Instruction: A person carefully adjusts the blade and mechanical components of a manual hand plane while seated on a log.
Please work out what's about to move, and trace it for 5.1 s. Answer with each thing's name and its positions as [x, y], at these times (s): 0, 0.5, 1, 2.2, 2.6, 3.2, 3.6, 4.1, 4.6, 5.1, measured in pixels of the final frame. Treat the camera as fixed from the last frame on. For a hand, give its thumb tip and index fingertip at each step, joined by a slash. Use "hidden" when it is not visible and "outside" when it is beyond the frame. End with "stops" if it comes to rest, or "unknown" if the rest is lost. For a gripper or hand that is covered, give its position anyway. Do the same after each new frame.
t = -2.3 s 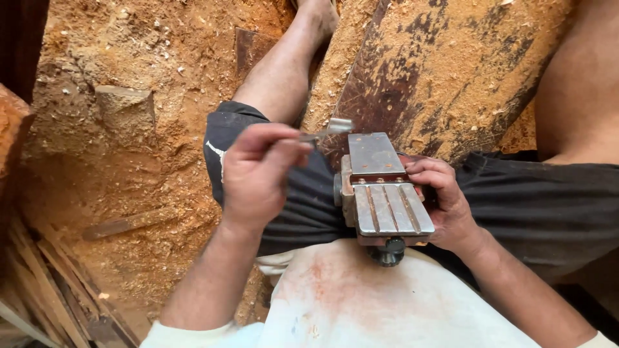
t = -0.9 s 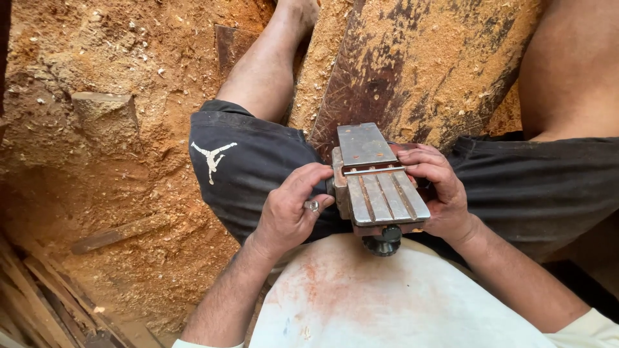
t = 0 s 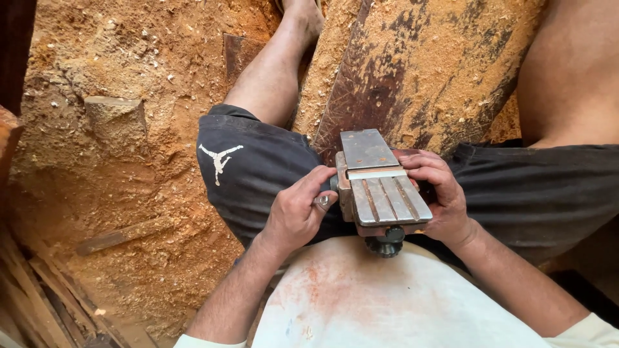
small metal socket wrench: [321, 202] [326, 199] [322, 195] [318, 189] [328, 197] [329, 190] [329, 187] [326, 190] [326, 190] [324, 183]
right hand: [392, 233]/[408, 173] [394, 232]/[410, 172] [395, 233]/[410, 172] [394, 231]/[413, 172] [393, 233]/[411, 171] [397, 234]/[407, 165] [393, 232]/[405, 166] [392, 214]/[408, 168] [384, 220]/[408, 165] [388, 232]/[406, 162]

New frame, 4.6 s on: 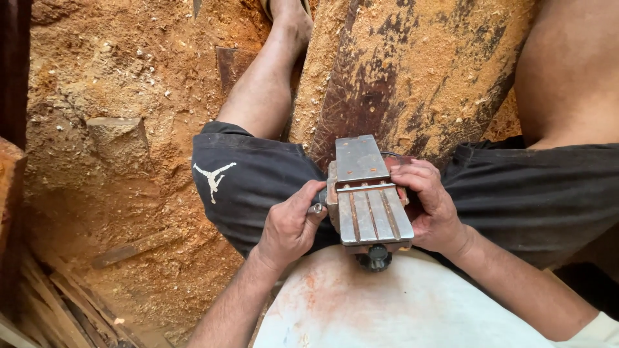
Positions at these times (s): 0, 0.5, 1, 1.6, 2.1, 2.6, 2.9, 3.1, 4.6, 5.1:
red electric planer with metal sole: [368, 195] [368, 196] [368, 198] [353, 283] [362, 219] [324, 227] [320, 205] [349, 186] [363, 150] [381, 159]
small metal socket wrench: [314, 209] [313, 202] [316, 205] hidden hidden [255, 207] [233, 181] [268, 122] [327, 116] [343, 121]
left hand: [325, 210]/[325, 183] [324, 205]/[323, 182] [327, 215]/[323, 186] [332, 300]/[322, 266] [368, 265]/[325, 215] [283, 244]/[267, 198] [264, 198]/[250, 163] [295, 147]/[281, 120] [344, 121]/[337, 118] [362, 133]/[354, 127]
right hand: [375, 236]/[396, 179] [379, 249]/[393, 177] [383, 244]/[397, 180] [358, 305]/[370, 271] [356, 247]/[385, 223] [337, 210]/[327, 188] [310, 161]/[300, 150] [353, 126]/[352, 130] [404, 119]/[403, 99] [431, 119]/[429, 121]

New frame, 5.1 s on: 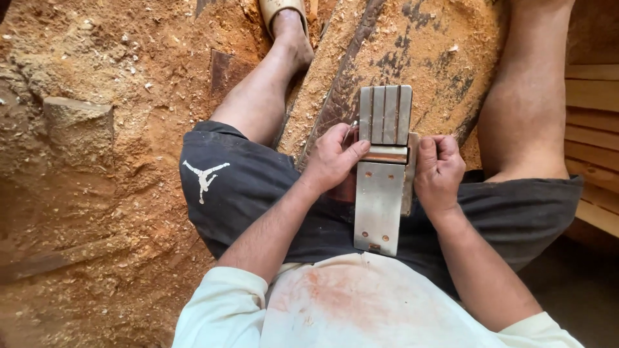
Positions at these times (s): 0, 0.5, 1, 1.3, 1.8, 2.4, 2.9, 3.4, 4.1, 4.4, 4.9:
red electric planer with metal sole: [380, 168] [388, 173] [386, 171] [392, 175] [399, 178] [398, 177] [399, 175] [399, 175] [390, 163] stops
small metal socket wrench: [350, 130] [354, 132] [355, 132] [360, 134] [366, 139] [368, 138] [369, 136] [369, 135] [358, 142] [365, 132] [374, 140]
left hand: [367, 142]/[358, 136] [374, 150]/[366, 133] [374, 149]/[364, 132] [380, 157]/[371, 136] [384, 161]/[377, 136] [387, 161]/[378, 131] [385, 153]/[380, 131] [385, 151]/[380, 131] [365, 151]/[367, 143] [370, 143]/[370, 138] [375, 142]/[371, 140]
right hand: [429, 137]/[424, 140] [439, 143]/[432, 144] [435, 146]/[429, 145] [440, 154]/[437, 153] [454, 161]/[446, 153] [450, 162]/[444, 154] [448, 162]/[443, 154] [450, 157]/[443, 154] [431, 146]/[436, 142] stops

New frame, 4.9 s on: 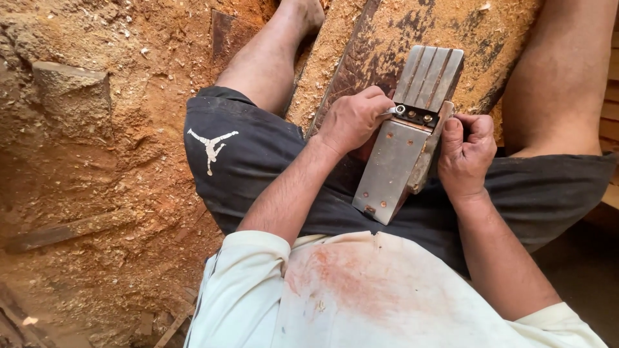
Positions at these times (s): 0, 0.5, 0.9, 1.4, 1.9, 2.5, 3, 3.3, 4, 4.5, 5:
small metal socket wrench: [390, 111] [387, 117] [384, 112] [383, 121] [381, 113] [388, 117] [388, 115] [380, 119] [394, 124] [403, 123] [394, 125]
left hand: [392, 114]/[387, 111] [385, 119]/[392, 111] [384, 115]/[392, 110] [382, 126]/[389, 117] [374, 120]/[377, 112] [385, 126]/[386, 118] [380, 134]/[386, 124] [372, 127]/[374, 118] [384, 136]/[388, 126] [392, 140]/[393, 142] [383, 131]/[384, 128]
right hand: [454, 118]/[458, 116] [447, 121]/[454, 112] [413, 134]/[413, 116] [412, 137]/[410, 117] [412, 136]/[412, 117] [413, 137]/[413, 119] [413, 138]/[414, 119] [413, 139]/[413, 119] [412, 139]/[416, 117] [412, 138]/[416, 120] [419, 139]/[428, 111]

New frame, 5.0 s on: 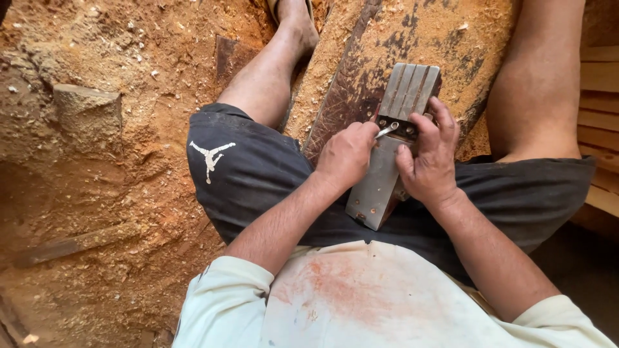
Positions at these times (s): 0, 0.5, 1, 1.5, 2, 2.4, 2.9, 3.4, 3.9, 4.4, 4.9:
red electric planer with metal sole: [395, 145] [394, 150] [400, 140] [399, 148] [397, 144] [394, 144] [396, 142] [400, 124] [413, 107] [422, 128] [402, 179]
small metal socket wrench: [383, 132] [398, 140] [408, 133] [401, 129] [397, 118] [387, 97] [374, 69] [371, 26] [336, 105] [373, 147] [356, 227]
left hand: [373, 138]/[374, 136] [390, 153]/[390, 150] [403, 146]/[393, 149] [392, 135]/[386, 135] [389, 123]/[383, 120] [376, 118]/[374, 113] [373, 80]/[380, 68] [379, 42]/[390, 32] [347, 109]/[353, 90] [376, 143]/[373, 126] [382, 231]/[375, 203]
right hand: [406, 144]/[413, 118] [427, 139]/[433, 130] [432, 130]/[439, 120] [435, 134]/[443, 123] [436, 132]/[442, 125] [435, 136]/[439, 123] [410, 154]/[460, 128] [401, 144]/[428, 77] [410, 151]/[416, 145] [434, 146]/[390, 125] [411, 243]/[426, 173]

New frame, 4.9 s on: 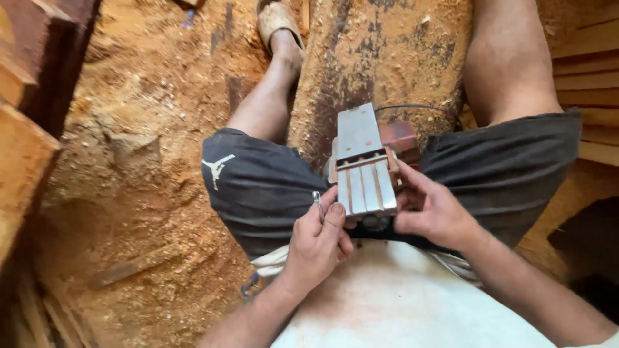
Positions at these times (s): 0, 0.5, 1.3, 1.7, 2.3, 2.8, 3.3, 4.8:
red electric planer with metal sole: [368, 164] [382, 173] [390, 170] [377, 166] [380, 169] [380, 170] [379, 173] [384, 176]
small metal socket wrench: [319, 206] [327, 174] [336, 138] [336, 138] [336, 138] [336, 138] [336, 138] [372, 121]
left hand: [341, 206]/[342, 187] [324, 143]/[322, 145] [352, 179]/[353, 159] [340, 177]/[340, 154] [344, 179]/[344, 158] [344, 181]/[346, 159] [344, 181]/[344, 159] [354, 134]/[368, 124]
right hand: [388, 223]/[394, 157] [380, 233]/[409, 164] [396, 219]/[417, 156] [392, 202]/[409, 145] [405, 157]/[401, 158] [397, 154]/[397, 157] [402, 160]/[403, 164] [412, 166]/[408, 170]

